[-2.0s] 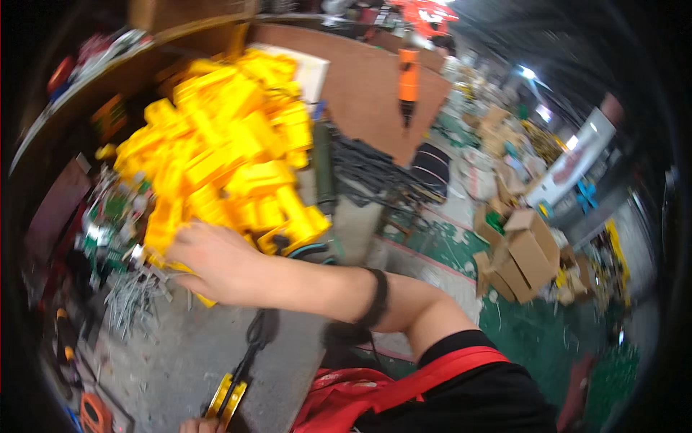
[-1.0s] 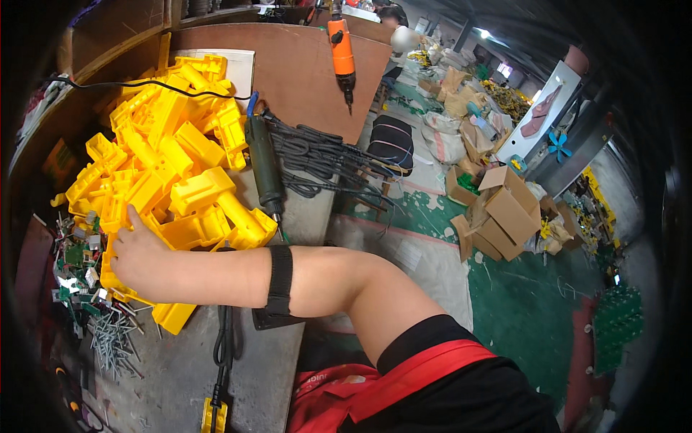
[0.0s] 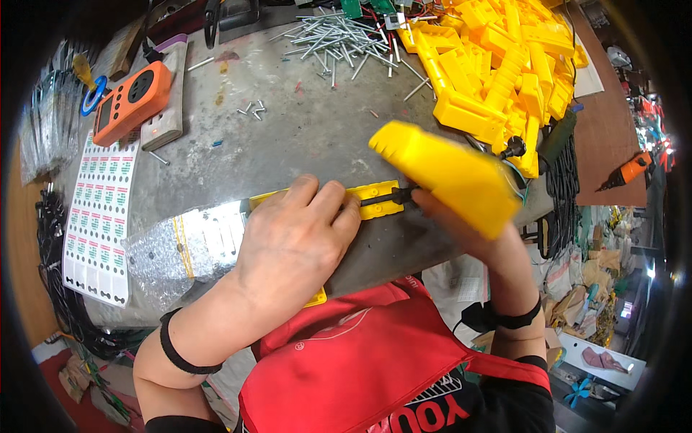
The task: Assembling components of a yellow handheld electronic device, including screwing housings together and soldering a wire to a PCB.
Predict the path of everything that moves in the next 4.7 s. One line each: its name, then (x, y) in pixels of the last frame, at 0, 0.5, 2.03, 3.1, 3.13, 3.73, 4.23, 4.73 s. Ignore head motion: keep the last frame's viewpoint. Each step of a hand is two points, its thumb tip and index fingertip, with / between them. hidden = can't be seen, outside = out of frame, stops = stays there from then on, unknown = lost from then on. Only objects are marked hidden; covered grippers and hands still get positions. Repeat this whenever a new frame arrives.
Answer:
corded yellow tool with bubble-wrapped metal plate: (276, 211) (273, 210) (259, 217) (260, 228) (254, 238) (279, 296) (287, 294) (276, 226)
yellow plastic housing half: (449, 176) (444, 172) (275, 220) (276, 230) (275, 236) (323, 276) (322, 278) (305, 235)
left hand: (330, 234)/(342, 204) (339, 230)/(367, 201) (304, 299)/(317, 252) (294, 297)/(303, 240) (296, 298)/(307, 239) (310, 322)/(262, 264) (315, 318)/(266, 252) (270, 214)/(250, 191)
right hand: (418, 194)/(415, 170) (406, 203)/(403, 176) (300, 235)/(289, 199) (288, 204)/(298, 198) (293, 209)/(297, 200) (372, 230)/(385, 230) (350, 299)/(324, 234) (316, 165)/(323, 153)

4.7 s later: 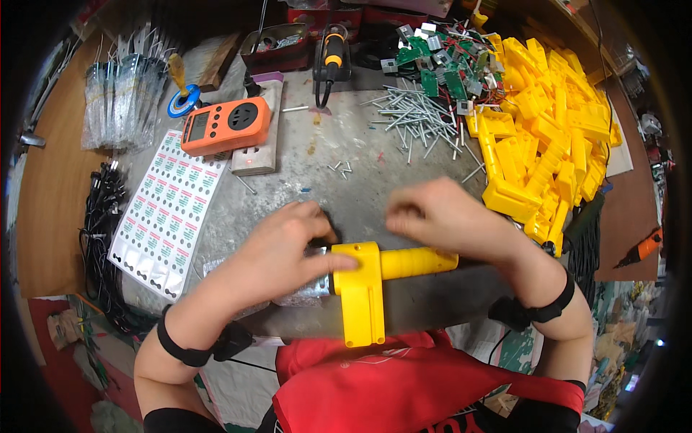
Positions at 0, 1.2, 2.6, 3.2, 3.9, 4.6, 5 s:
corded yellow tool with bubble-wrapped metal plate: (346, 271) (347, 269) (341, 268) (329, 271) (344, 266) (352, 262) (352, 262)
yellow plastic housing half: (365, 281) (366, 279) (358, 279) (351, 279) (363, 277) stops
long silver screw: hidden hidden hidden hidden hidden (324, 287) (370, 241)
long silver screw: hidden hidden hidden hidden hidden (403, 276) (395, 291)
left hand: (344, 260)/(327, 236) (345, 225)/(353, 217) (337, 349)/(340, 330) (360, 351)/(376, 314) (339, 315)/(351, 282) (325, 280)/(346, 268) (373, 244)/(371, 225)
right hand: (388, 228)/(393, 217) (447, 239)/(451, 232) (449, 299)/(444, 287) (434, 280)/(437, 265) (408, 166)/(405, 159) (413, 287)/(405, 262) (417, 295)/(416, 285)

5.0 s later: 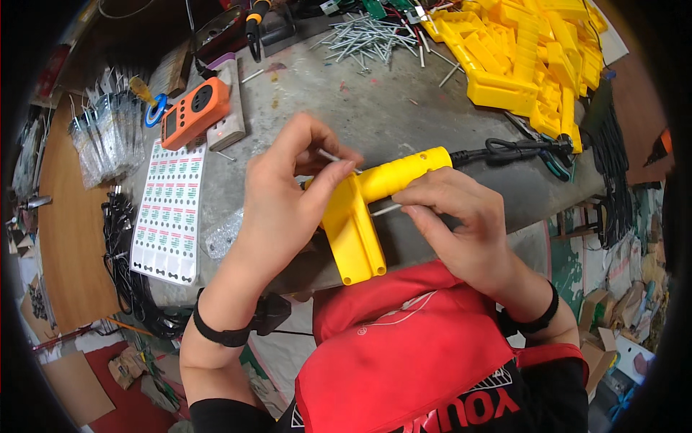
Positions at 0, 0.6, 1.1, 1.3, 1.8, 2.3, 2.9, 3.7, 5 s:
corded yellow tool with bubble-wrapped metal plate: (337, 200) (352, 192) (347, 200) (360, 204) (348, 204) (335, 206) (334, 201) (351, 198) (351, 169)
yellow plastic housing half: (354, 212) (362, 210) (355, 218) (359, 230) (366, 252) (362, 214) (360, 210) (379, 195) (376, 167)
dark green electric screwdriver: (598, 111) (598, 111) (598, 111) (602, 109) (635, 118) (484, 99) (496, 125) (484, 96) (305, 339)
long silver screw: (337, 160) (368, 155) hidden hidden hidden hidden hidden hidden hidden
long silver screw: (386, 210) (390, 196) hidden hidden hidden hidden hidden hidden hidden
left hand: (343, 162)/(332, 143) (345, 161)/(352, 151) (350, 173)/(375, 150) (367, 185)/(388, 158) (399, 197)/(400, 160) (407, 201)/(405, 172) (411, 196)/(407, 169) (365, 268)/(388, 242) (378, 247)/(392, 213)
right hand: (415, 210)/(405, 196) (406, 195)/(412, 178) (438, 168)/(436, 151) (592, 118)/(605, 116) (629, 101)/(623, 91) (573, 88)/(483, 38) (634, 190)/(520, 46) unknown

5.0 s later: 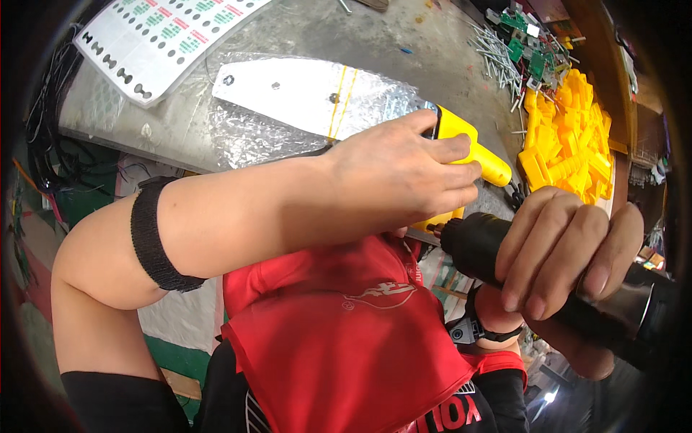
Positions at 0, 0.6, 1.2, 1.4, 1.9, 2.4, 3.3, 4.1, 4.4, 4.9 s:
corded yellow tool with bubble-wrapped metal plate: (443, 130) (435, 127) (419, 138) (411, 147) (411, 158) (407, 158) (411, 157) (406, 151) (410, 146) (415, 143)
yellow plastic housing half: (460, 146) (450, 151) (438, 155) (432, 165) (426, 174) (425, 174) (427, 173) (417, 172) (421, 168) (418, 166)
dark green electric screwdriver: (551, 279) (565, 287) (577, 287) (590, 213) (534, 182) (534, 182) (532, 180) (532, 209) (524, 207) (544, 203)
long silver screw: hidden hidden hidden hidden (453, 184) (445, 191) (448, 190) (432, 186) hidden hidden
left hand: (413, 210)/(466, 193) (409, 227)/(460, 199) (433, 223)/(452, 202) (413, 258)/(461, 206) (400, 192)/(418, 122) (386, 194)/(405, 121) (391, 193)/(406, 122) (383, 188)/(403, 116) (392, 186)/(404, 114) (388, 180)/(398, 106)
right hand: (563, 385)/(586, 291) (593, 371)/(615, 270) (599, 363)/(637, 261) (642, 255)/(638, 182) (567, 197)/(557, 172) (563, 196)/(553, 174) (567, 192)/(556, 169) (563, 221)/(553, 200) (560, 223)/(551, 198) (568, 223)/(557, 196)

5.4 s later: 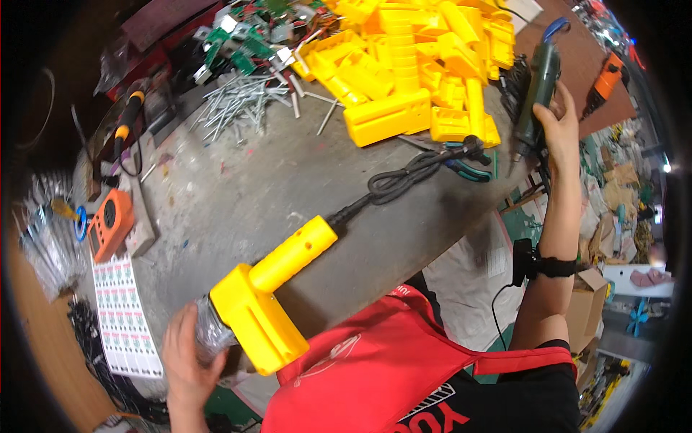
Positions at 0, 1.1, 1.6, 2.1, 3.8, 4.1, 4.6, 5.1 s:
corded yellow tool with bubble-wrapped metal plate: (238, 298) (159, 331) (154, 330) (153, 337) stops
yellow plastic housing half: (256, 305) (152, 313) (147, 315) (146, 320) stops
white label with red and green print: hidden hidden hidden hidden (107, 300) (126, 356) (153, 320) (168, 319)
left hand: (219, 351)/(195, 309) (182, 349)/(174, 332) (185, 342)/(166, 330) (161, 367)/(151, 368) (135, 361)/(104, 368) (150, 354)/(127, 355) (164, 348)/(136, 338) (213, 349)/(183, 341)
right hand: (532, 103)/(538, 84) (82, 179)/(85, 160) (119, 183)/(117, 179) (106, 212)/(97, 206) (110, 287)/(116, 284) (128, 340)/(146, 339) (157, 301)/(162, 290) (176, 298)/(180, 293)

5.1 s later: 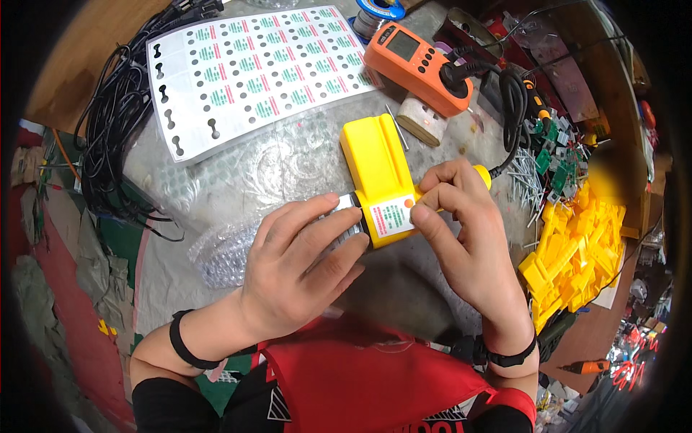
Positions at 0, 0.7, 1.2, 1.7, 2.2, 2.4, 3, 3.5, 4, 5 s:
corded yellow tool with bubble-wrapped metal plate: (373, 216) (375, 215) (383, 216) (383, 216) (383, 216) (383, 215) (393, 243) (181, 261) (181, 250) hidden
yellow plastic housing half: (384, 186) (382, 184) (389, 185) (389, 185) (389, 185) (387, 185) (387, 206) (190, 251) (180, 248) hidden
white label with red and green print: (394, 215) (389, 217) (395, 212) (395, 212) (395, 212) (395, 217) (394, 258) hidden hidden hidden
strip of round green stickers: (314, 306) (314, 306) (314, 306) (293, 298) (312, 303) stops
left hand: (342, 268)/(358, 241) (345, 262)/(373, 245) (279, 319)/(268, 301) (302, 311)/(306, 299) (258, 307)/(256, 289) (289, 278)/(297, 249) (310, 274)/(335, 253) (199, 306)/(177, 253) (194, 264)/(188, 256) outside
right hand: (418, 214)/(428, 217) (407, 211)/(424, 212) (411, 268)/(428, 265) (317, 309)/(323, 303) (437, 162)/(438, 162) (413, 160)/(412, 160) (616, 61)/(599, 23) (623, 84)/(580, 66) (480, 172)/(464, 158) (492, 312)/(490, 295)

